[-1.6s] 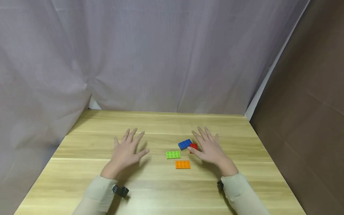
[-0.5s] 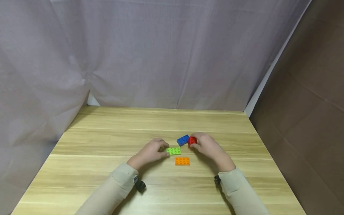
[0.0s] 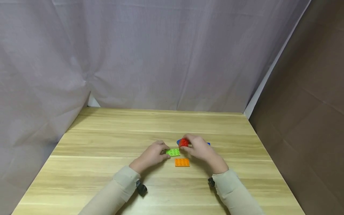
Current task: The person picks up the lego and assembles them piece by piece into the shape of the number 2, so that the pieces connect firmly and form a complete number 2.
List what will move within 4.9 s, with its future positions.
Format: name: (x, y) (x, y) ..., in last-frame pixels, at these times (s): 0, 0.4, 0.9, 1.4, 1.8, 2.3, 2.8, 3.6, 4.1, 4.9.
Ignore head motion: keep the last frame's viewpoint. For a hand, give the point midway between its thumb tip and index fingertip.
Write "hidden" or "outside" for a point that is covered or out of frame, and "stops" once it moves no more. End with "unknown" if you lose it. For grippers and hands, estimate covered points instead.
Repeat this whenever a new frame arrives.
red square lego brick: (184, 143) (172, 148) (163, 152) (163, 153) (164, 153) (161, 153) stops
lime green lego plate: (173, 153) (167, 155) (164, 159) (161, 157) (159, 156) hidden hidden hidden hidden hidden
left hand: (176, 152) (170, 154) (167, 156) stops
right hand: (187, 144) (176, 148) (167, 152) (167, 153) (167, 153) (165, 154) stops

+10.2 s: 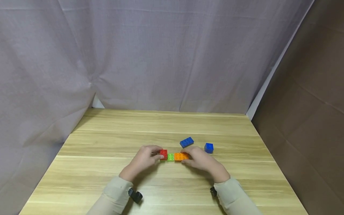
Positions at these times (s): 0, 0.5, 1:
orange lego plate: (181, 156) (178, 152) (172, 149)
right hand: (186, 156) (182, 153) (177, 149)

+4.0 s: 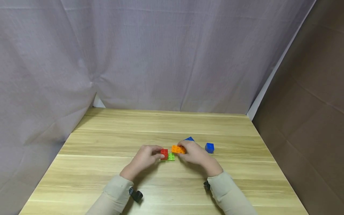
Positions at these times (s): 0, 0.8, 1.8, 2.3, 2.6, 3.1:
blue rectangular lego plate: (189, 140) (186, 143) (169, 149) (167, 151) stops
right hand: (183, 150) (192, 141) (171, 150) (170, 151) stops

